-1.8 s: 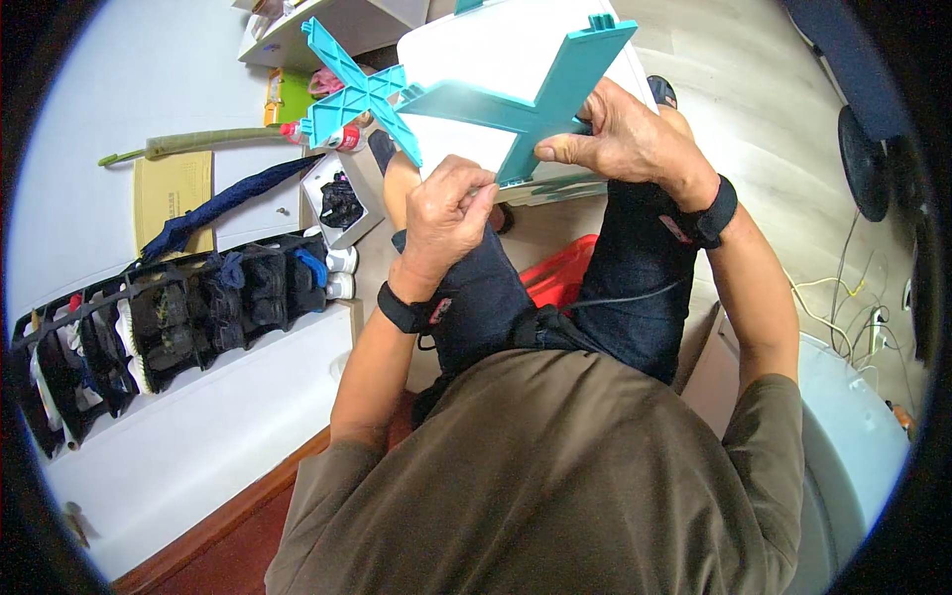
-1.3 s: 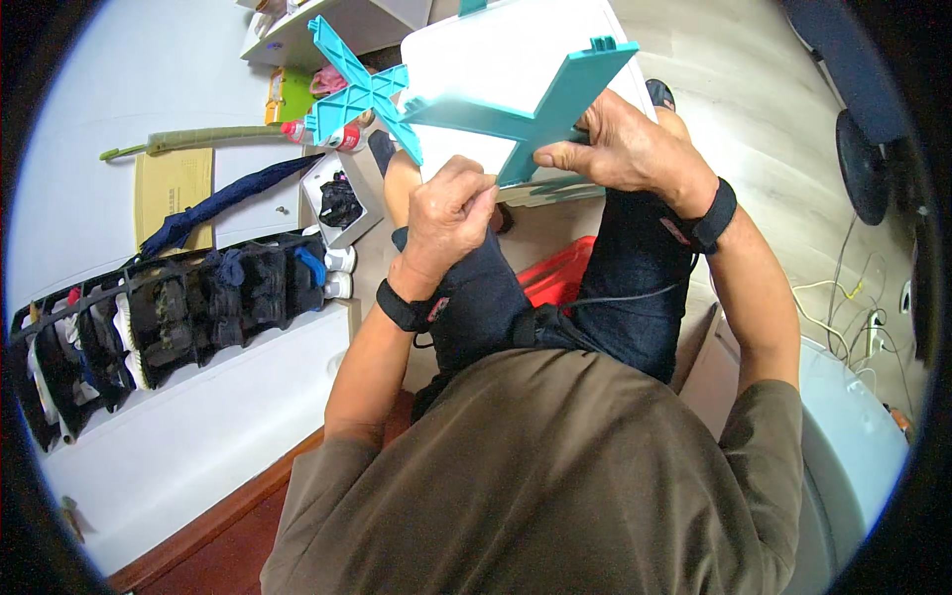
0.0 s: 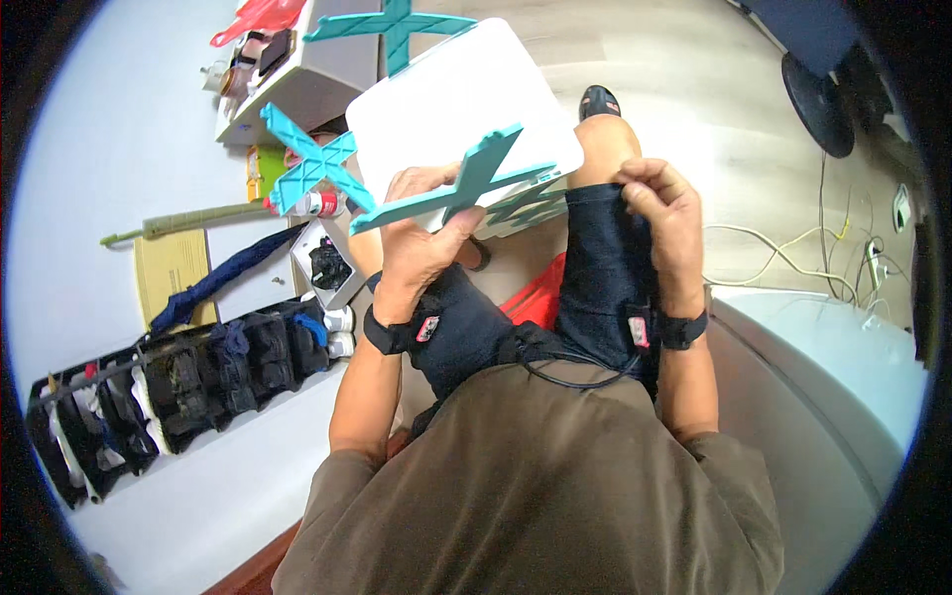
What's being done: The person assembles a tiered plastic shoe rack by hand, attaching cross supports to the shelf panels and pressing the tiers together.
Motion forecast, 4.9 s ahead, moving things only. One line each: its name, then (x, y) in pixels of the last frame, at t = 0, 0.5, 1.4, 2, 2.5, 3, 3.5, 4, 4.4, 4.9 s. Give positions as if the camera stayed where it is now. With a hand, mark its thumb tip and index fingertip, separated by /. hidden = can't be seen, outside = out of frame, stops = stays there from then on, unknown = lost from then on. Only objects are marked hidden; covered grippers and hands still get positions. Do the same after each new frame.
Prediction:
left hand: (477, 207)/(459, 171) (485, 199)/(487, 182) (481, 186)/(486, 170) (489, 194)/(492, 179) (499, 191)/(502, 177) (490, 220)/(487, 179) (314, 253)/(322, 245) (403, 209)/(410, 208) (418, 202)/(425, 206) (404, 211)/(400, 216)
right hand: (630, 180)/(624, 161) (562, 182)/(561, 145) (554, 164)/(554, 133) (560, 162)/(553, 134) (548, 164)/(557, 132) (569, 152)/(558, 131) (598, 149)/(588, 153) (670, 159)/(668, 157) (687, 181)/(695, 186) (688, 182)/(695, 184)

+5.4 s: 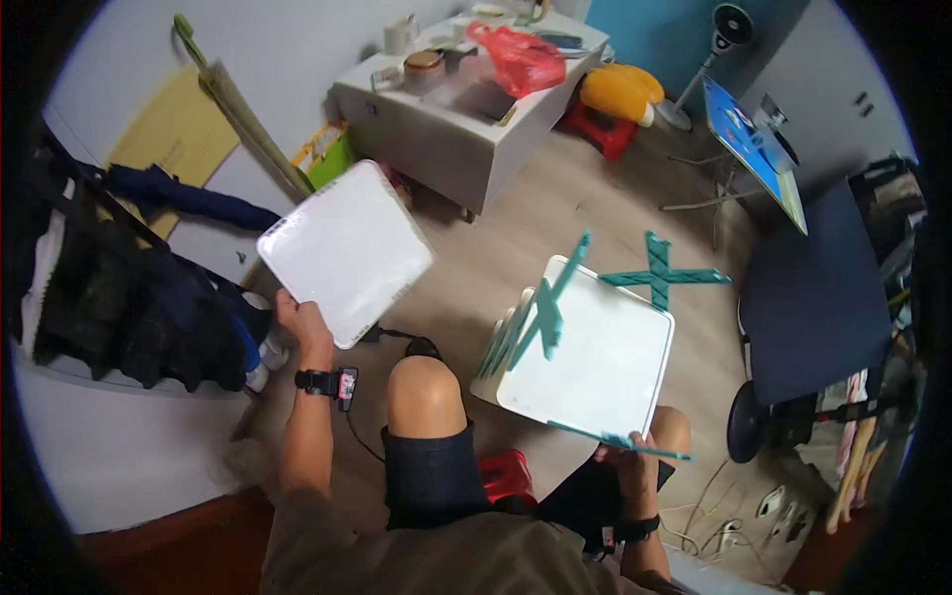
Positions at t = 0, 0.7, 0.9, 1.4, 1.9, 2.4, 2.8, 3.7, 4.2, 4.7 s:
white square shelf panel: (347, 253) (696, 334) (683, 428) (635, 399) (691, 230) (629, 283) (666, 300) (628, 285) (647, 265) (682, 318)
left hand: (304, 290)/(301, 281) (588, 480)/(612, 501) (623, 498)/(626, 515) (548, 487)/(561, 501) (636, 304)/(636, 212) (558, 202)/(567, 200) (616, 236)/(628, 195) (570, 246)/(590, 212) (593, 227)/(626, 198) (614, 332)/(691, 335)
right hand: (635, 431)/(622, 424) (763, 445)/(754, 416) (764, 453)/(752, 403) (749, 407)/(754, 378) (793, 380)/(799, 330) (728, 392)/(715, 357) (742, 372)/(754, 357) (752, 314)/(746, 278) (757, 292)/(756, 258) (785, 297)/(772, 252)

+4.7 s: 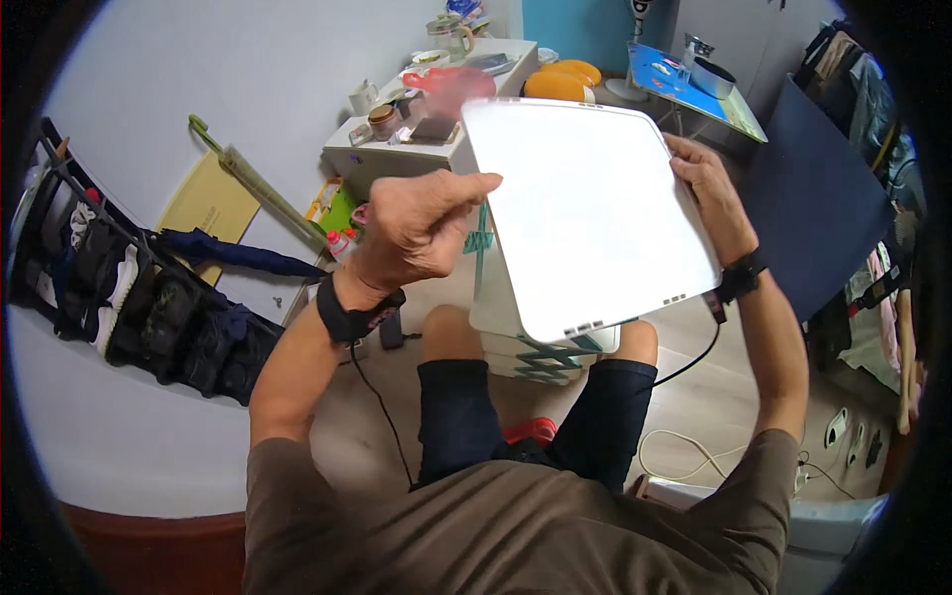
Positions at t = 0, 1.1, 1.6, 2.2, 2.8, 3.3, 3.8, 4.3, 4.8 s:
white square shelf panel: (588, 216) (558, 134) (559, 210) (561, 228) (578, 232) (513, 212) (513, 218) (570, 224) (511, 213)
left hand: (455, 198)/(486, 175) (447, 124)/(442, 122) (501, 243)/(488, 228) (484, 248)/(481, 257) (486, 259)/(487, 261) (498, 281)/(497, 268) (480, 277)/(482, 268) (498, 179)/(510, 180) (509, 185)/(513, 201)
right hand: (673, 164)/(654, 139) (719, 200)/(672, 181) (682, 265)/(666, 262) (668, 310)/(670, 300) (698, 309)/(692, 322) (606, 183)/(595, 159) (527, 157)/(532, 166) (526, 146)/(541, 168) (504, 138)/(532, 160)

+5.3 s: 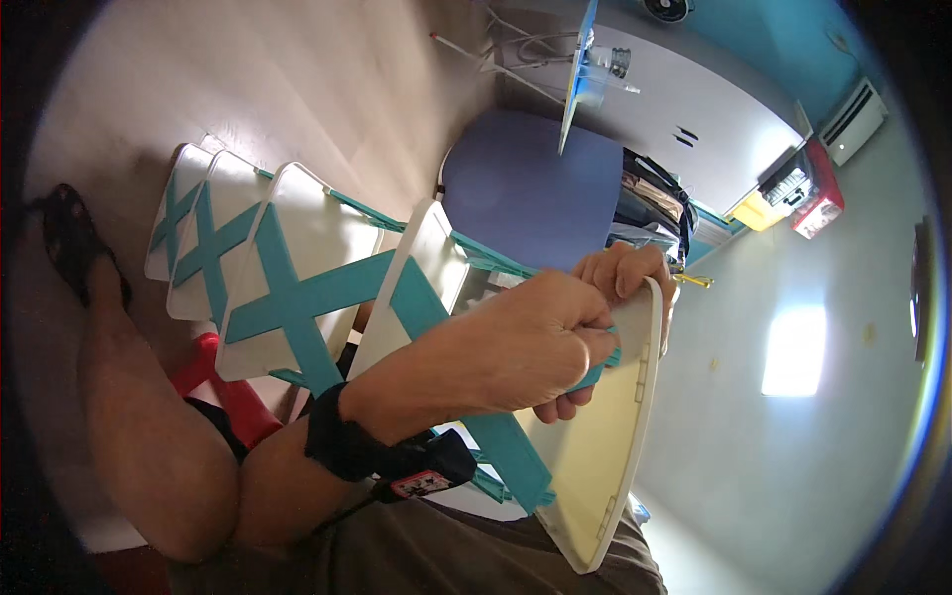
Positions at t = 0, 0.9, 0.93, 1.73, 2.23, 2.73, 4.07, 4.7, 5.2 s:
white square shelf panel: (599, 431) (584, 427) (584, 428) (576, 428) (573, 426) (573, 428) (586, 429) (587, 398) (581, 417)
left hand: (608, 337)/(594, 366) (609, 333)/(591, 368) (610, 331)/(592, 367) (609, 326)/(589, 360) (596, 329)/(582, 353) (591, 332)/(575, 359) (620, 325)/(603, 341) (481, 435)/(413, 449) (524, 447)/(504, 479)
right hand: (684, 291)/(621, 291) (654, 294)/(604, 283) (654, 294)/(604, 283) (644, 284)/(601, 282) (651, 293)/(607, 290) (643, 290)/(611, 292) (661, 284)/(614, 279) (666, 233)/(612, 244) (683, 253)/(613, 259)

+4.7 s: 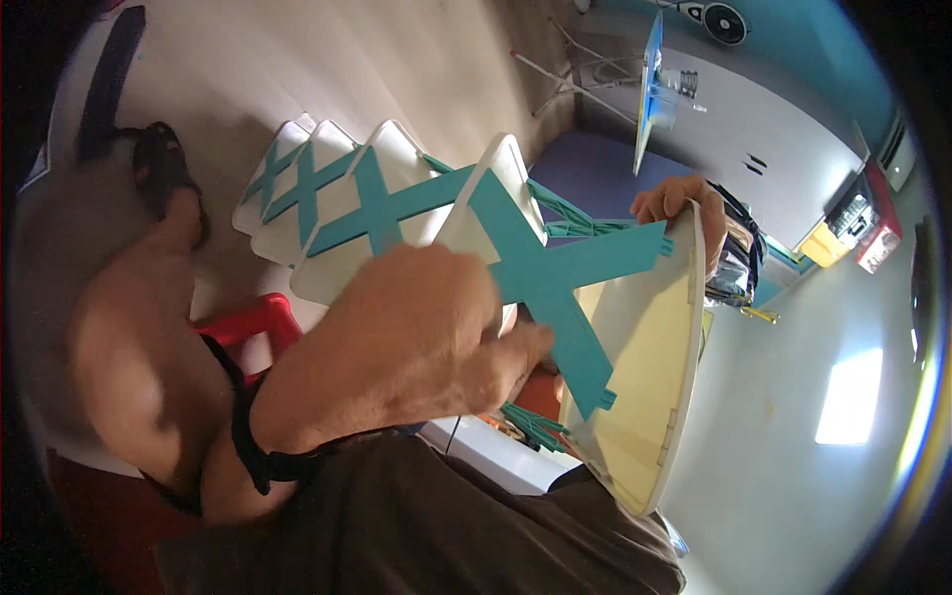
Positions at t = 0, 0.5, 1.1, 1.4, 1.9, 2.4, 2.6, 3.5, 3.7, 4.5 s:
teal X-shaped cross support: (531, 424) (531, 424) (531, 424) (531, 424) (531, 424) (531, 424) (522, 414) (499, 440) (493, 438) (486, 444)
white and teal tiered shoe rack: (424, 216) (424, 216) (424, 216) (424, 216) (424, 216) (424, 216) (443, 253) (461, 333) (458, 340) (528, 430)
white square shelf panel: (647, 364) (640, 373) (629, 400) (630, 370) (629, 371) (538, 398) (510, 405) (480, 405) (458, 399) (542, 448)
left hand: (536, 345)/(465, 359) (579, 376)/(553, 423) (567, 335)/(561, 363) (568, 327)/(564, 358) (571, 365)/(520, 416) (406, 298)/(389, 227) (390, 289)/(376, 204) (409, 349)/(410, 287) (401, 360)/(401, 307) (533, 326)/(528, 296)
right hand: (719, 193)/(673, 207) (730, 194)/(671, 211) (735, 252)/(691, 282) (742, 205)/(701, 230) (728, 221)/(694, 243) (597, 303)/(572, 313) (561, 306)/(521, 307) (560, 349)/(542, 350) (537, 339)/(522, 343) (612, 388)/(585, 392)

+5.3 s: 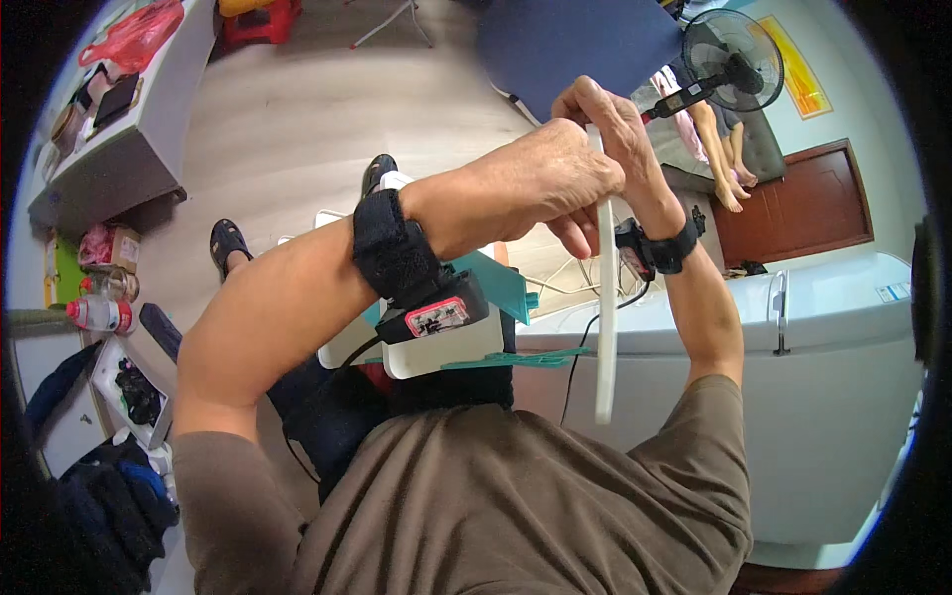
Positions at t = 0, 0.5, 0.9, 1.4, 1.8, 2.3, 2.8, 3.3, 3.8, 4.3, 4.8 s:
white and teal tiered shoe rack: (424, 342) (424, 342) (424, 342) (397, 303) (378, 316) (369, 312) (348, 231) (360, 243) stops
white square shelf panel: (607, 283) (611, 269) (629, 261) (609, 232) (585, 241) (614, 254) (610, 256) (521, 212) (613, 254) (595, 249) (590, 257)
left hand: (626, 182)/(599, 213) (607, 133)/(598, 162) (615, 109)/(609, 141) (535, 164)/(533, 178) (530, 159)/(536, 180) (541, 173)/(559, 187) (512, 184)/(535, 185) (521, 158)/(546, 176) (516, 149)/(542, 176) (525, 158)/(543, 182) (540, 170)/(552, 197)
right hand: (579, 102)/(564, 115) (629, 401)/(675, 272) (655, 330)/(675, 309) (643, 314)/(662, 289) (595, 328)/(605, 310) (598, 361)/(625, 330) (667, 254)/(631, 226) (572, 99)/(554, 103) (638, 102)/(588, 141) (598, 97)/(581, 143) (589, 102)/(568, 143)

